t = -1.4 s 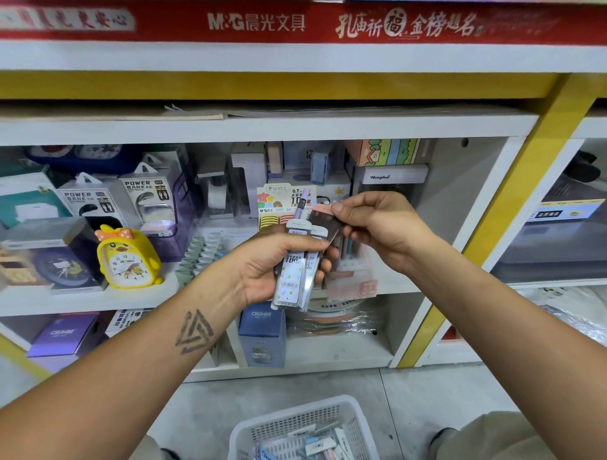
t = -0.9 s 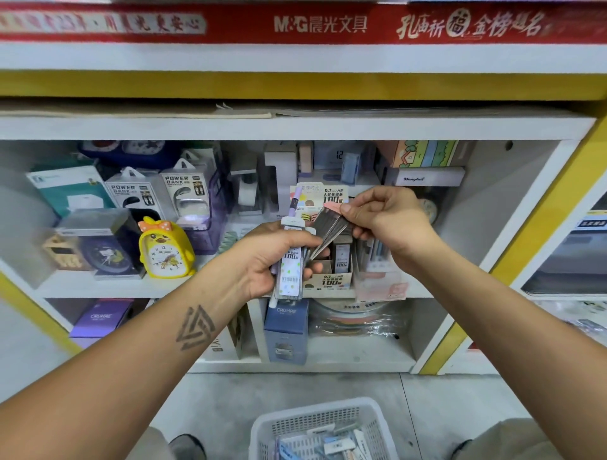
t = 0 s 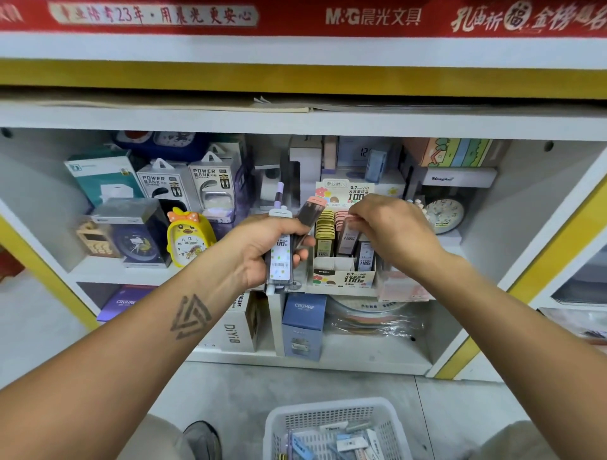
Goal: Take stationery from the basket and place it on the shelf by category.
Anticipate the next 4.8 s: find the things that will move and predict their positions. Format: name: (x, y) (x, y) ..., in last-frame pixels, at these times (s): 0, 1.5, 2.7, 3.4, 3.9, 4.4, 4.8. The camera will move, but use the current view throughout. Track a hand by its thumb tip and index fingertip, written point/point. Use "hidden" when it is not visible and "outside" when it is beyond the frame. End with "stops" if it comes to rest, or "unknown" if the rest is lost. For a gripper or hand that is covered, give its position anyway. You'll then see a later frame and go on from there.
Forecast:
bunch of pencil lead cases: (280, 251) (287, 254) (325, 273) (360, 262) (364, 266) (362, 272) (355, 275)
pink-capped lead case: (307, 220) (349, 230) hidden hidden hidden hidden hidden
purple mechanical pencil: (278, 199) (294, 204) (387, 216) (409, 245) hidden hidden hidden
light grey mechanical pencil: hidden hidden hidden (349, 290) (338, 294) (395, 228) (422, 223)
left hand: (309, 233)/(310, 232) (317, 238)/(318, 237) (367, 258)/(364, 259) (376, 253)/(389, 249) (390, 251)/(404, 249) (392, 261)/(407, 259) (379, 267)/(389, 271)
right hand: (348, 217)/(357, 219) (352, 217)/(356, 210) (426, 181)/(425, 178) (414, 230)/(418, 226) (406, 221)/(399, 223) (425, 204)/(412, 205) (460, 188)/(459, 183)

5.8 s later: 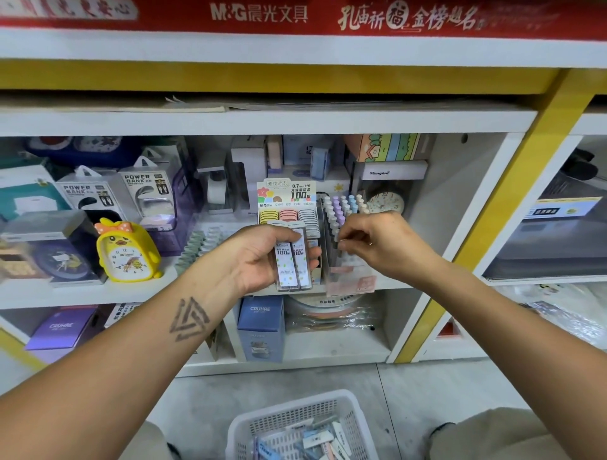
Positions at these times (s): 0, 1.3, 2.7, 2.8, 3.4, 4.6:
bunch of pencil lead cases: (292, 258) (241, 255) hidden hidden hidden hidden
white-capped lead case: (301, 258) (307, 240) (311, 251) (311, 250) (308, 258) hidden
left hand: (299, 245)/(306, 238) (259, 236)/(259, 227) (277, 264)/(288, 221) (277, 266)/(288, 220) (269, 347)/(275, 332) outside/(262, 454)
right hand: (341, 243)/(339, 243) (304, 218)/(302, 213) (315, 235)/(315, 236) (318, 238)/(316, 241) (299, 344)/(295, 345) outside/(337, 439)

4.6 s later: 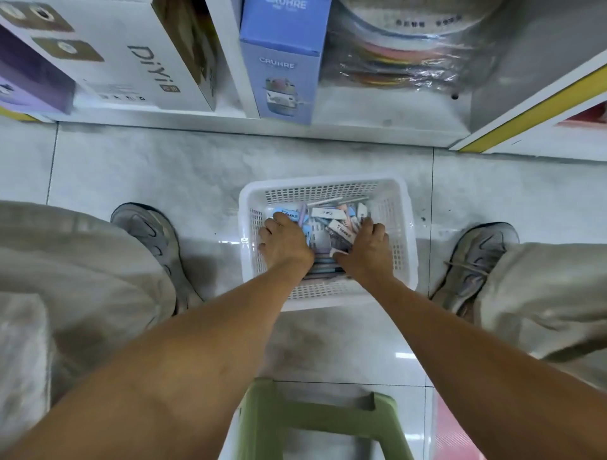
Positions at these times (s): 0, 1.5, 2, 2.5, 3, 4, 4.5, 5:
left hand: (306, 253)/(281, 222) (303, 261)/(307, 242) (303, 279)/(317, 245) (306, 266)/(319, 244) (315, 289)/(316, 277) unknown
right hand: (336, 256)/(368, 221) (338, 257)/(345, 251) (352, 263)/(352, 243) (355, 245)/(358, 246) (384, 242)/(380, 244) unknown

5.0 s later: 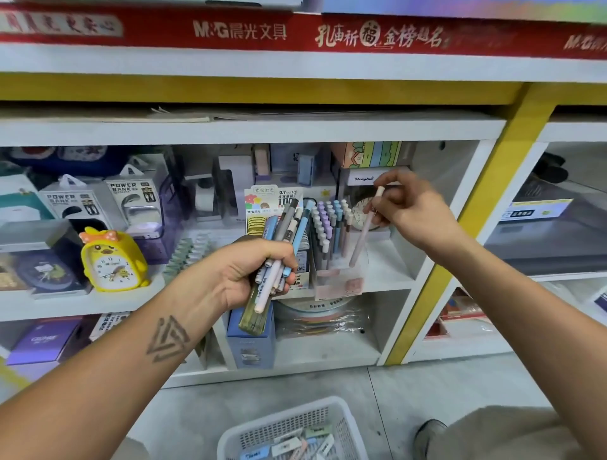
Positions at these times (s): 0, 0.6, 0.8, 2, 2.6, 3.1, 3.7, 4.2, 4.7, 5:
pale pink mechanical pencil: (366, 226) (351, 236) (348, 240) (348, 242) (348, 242) hidden hidden hidden hidden hidden
blue mechanical pencil: (299, 235) (303, 233) (301, 233) (340, 233) (338, 238) (334, 242) hidden hidden hidden hidden
grey mechanical pencil: hidden hidden hidden hidden (304, 240) (306, 245) (348, 226) (336, 242) hidden hidden
pale pink mechanical pencil: hidden hidden hidden hidden hidden hidden (285, 244) (295, 247) (297, 247) (302, 252)
left hand: (294, 272)/(293, 258) (300, 270)/(299, 258) (299, 270)/(298, 258) (299, 267)/(304, 259) (300, 266)/(306, 259) (306, 270)/(311, 264) (290, 255)/(294, 251) (299, 259)/(302, 257) (300, 260)/(305, 258) (307, 263)/(313, 260)
right hand: (377, 200)/(374, 189) (359, 218)/(361, 216) (355, 225)/(355, 224) (350, 210)/(348, 208) (343, 217)/(346, 212) (315, 208)/(318, 216) (362, 194)/(358, 191) (344, 220)/(344, 219) (340, 216)/(332, 207) (322, 214)/(320, 217)

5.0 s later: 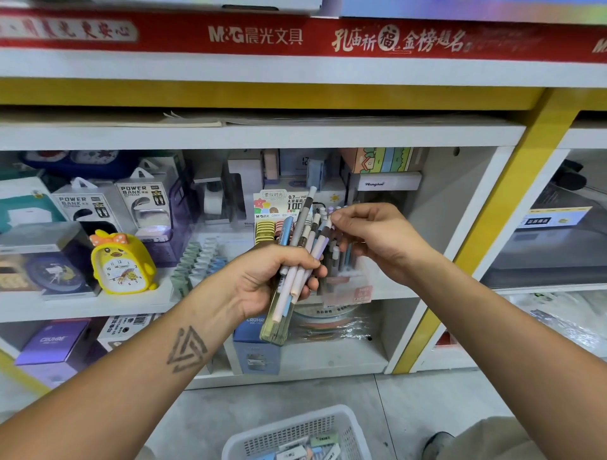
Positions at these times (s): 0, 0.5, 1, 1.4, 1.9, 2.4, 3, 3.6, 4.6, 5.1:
pale pink mechanical pencil: (312, 259) (320, 256) (360, 237) (363, 245) (361, 254) hidden hidden hidden hidden hidden
purple mechanical pencil: hidden hidden (311, 243) (317, 245) (323, 250) (366, 235) (351, 242) hidden hidden hidden
grey mechanical pencil: hidden hidden hidden hidden (306, 225) (301, 236) (302, 232) (309, 235) (353, 245) (345, 255)
left hand: (317, 270)/(323, 267) (318, 263)/(323, 266) (311, 261)/(313, 259) (316, 264)/(317, 262) (321, 270)/(327, 269) (317, 272)/(321, 270) (317, 270)/(319, 269) (324, 276)/(327, 273) (318, 272)/(319, 269) (320, 273)/(321, 270)
right hand: (333, 220)/(330, 222) (342, 221)/(341, 215) (367, 214)/(367, 212) (367, 227)/(371, 224) (352, 218)/(351, 222) (384, 202)/(379, 196) (355, 217)/(359, 209) (341, 230)/(341, 238) (359, 224)/(364, 220) (348, 237)/(354, 237)

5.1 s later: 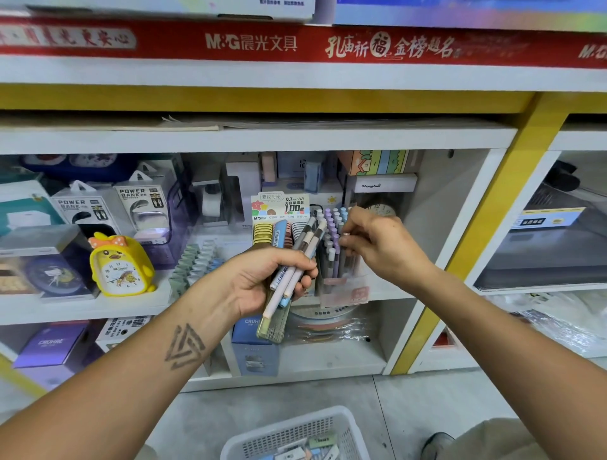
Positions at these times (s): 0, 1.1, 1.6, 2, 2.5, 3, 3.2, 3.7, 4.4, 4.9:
bunch of pencils and lead cases: (286, 276) (289, 280) (297, 273) (300, 276) (299, 280) (292, 282) (296, 284) (296, 283) (286, 281) (289, 283)
pale pink mechanical pencil: (305, 256) (348, 233) (359, 248) (358, 256) hidden hidden hidden hidden hidden hidden
pale pink mechanical pencil: (283, 283) (290, 281) (298, 279) (301, 280) (305, 274) (374, 250) (365, 264) stops
blue mechanical pencil: hidden (307, 274) (314, 268) (315, 270) (317, 274) (306, 274) (311, 274) (316, 273) (358, 243) (349, 253)
left hand: (316, 274)/(318, 271) (324, 267)/(327, 271) (329, 264)/(332, 265) (334, 264)/(335, 266) (333, 246)/(338, 264) (324, 259)/(326, 264) (328, 262)/(330, 267) (330, 270)/(331, 271) (318, 263)/(318, 265) (322, 266)/(321, 267)
right hand: (345, 238)/(351, 239) (380, 199)/(373, 201) (363, 234)/(371, 231) (359, 239)/(364, 246) (333, 224)/(327, 228) (378, 221)/(374, 220) (369, 240)/(365, 242) (357, 229)/(358, 235) (364, 218)/(370, 213) (352, 233)/(359, 233)

